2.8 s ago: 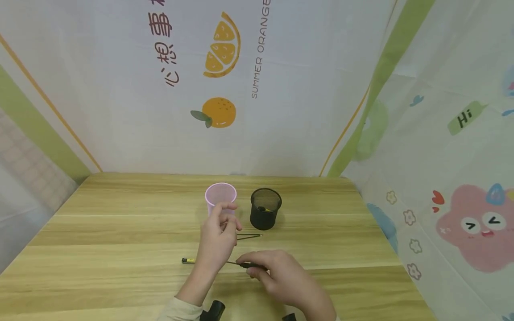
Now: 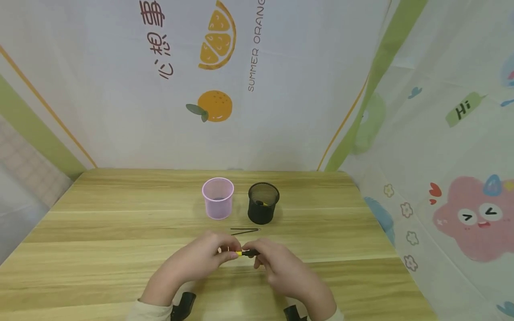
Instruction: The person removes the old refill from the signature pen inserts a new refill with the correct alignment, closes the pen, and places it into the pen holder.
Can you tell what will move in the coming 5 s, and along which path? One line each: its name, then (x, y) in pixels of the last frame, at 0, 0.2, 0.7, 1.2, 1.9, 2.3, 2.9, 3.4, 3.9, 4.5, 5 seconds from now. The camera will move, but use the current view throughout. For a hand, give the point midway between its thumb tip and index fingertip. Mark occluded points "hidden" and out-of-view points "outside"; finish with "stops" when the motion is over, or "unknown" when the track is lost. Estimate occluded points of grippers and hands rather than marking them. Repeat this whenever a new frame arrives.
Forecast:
yellow pen barrel: (228, 251) (229, 245) (226, 237) (220, 232) (217, 229) (217, 230) (225, 233) (217, 236) (220, 227) (229, 231) (227, 230)
black pen grip with refill: (251, 253) (253, 248) (254, 243) (251, 240) (252, 239) (251, 238) (261, 235) (257, 238) (257, 231) (263, 234) (262, 233)
left hand: (236, 257) (237, 250) (239, 245) (236, 241) (235, 240) (233, 239) (228, 242) (220, 245) (215, 231) (220, 238) (221, 234)
right hand: (249, 257) (247, 250) (249, 242) (248, 234) (256, 244) (254, 242) (265, 238) (263, 243) (259, 237) (269, 240) (266, 237)

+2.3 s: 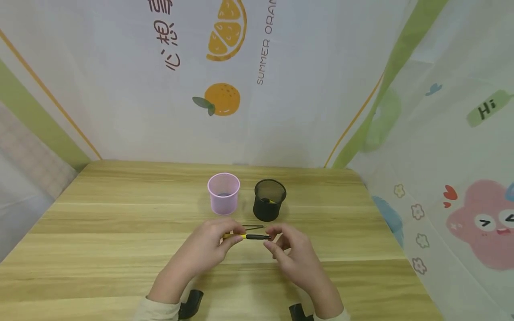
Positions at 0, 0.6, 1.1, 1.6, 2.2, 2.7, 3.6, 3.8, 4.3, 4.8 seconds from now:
yellow pen barrel: (229, 235) (237, 236) (232, 238) (233, 229) (238, 233) (238, 232) (239, 234) (239, 234) (240, 232) (243, 229)
black pen grip with refill: (258, 237) (268, 234) (263, 237) (264, 230) (270, 233) (270, 233) (270, 235) (270, 236) (271, 235) (276, 229)
left hand: (240, 238) (234, 240) (226, 243) (221, 229) (226, 236) (227, 233) stops
right hand: (261, 241) (271, 237) (269, 242) (267, 236) (276, 240) (274, 237) (273, 238) (274, 239) (274, 240) (278, 230)

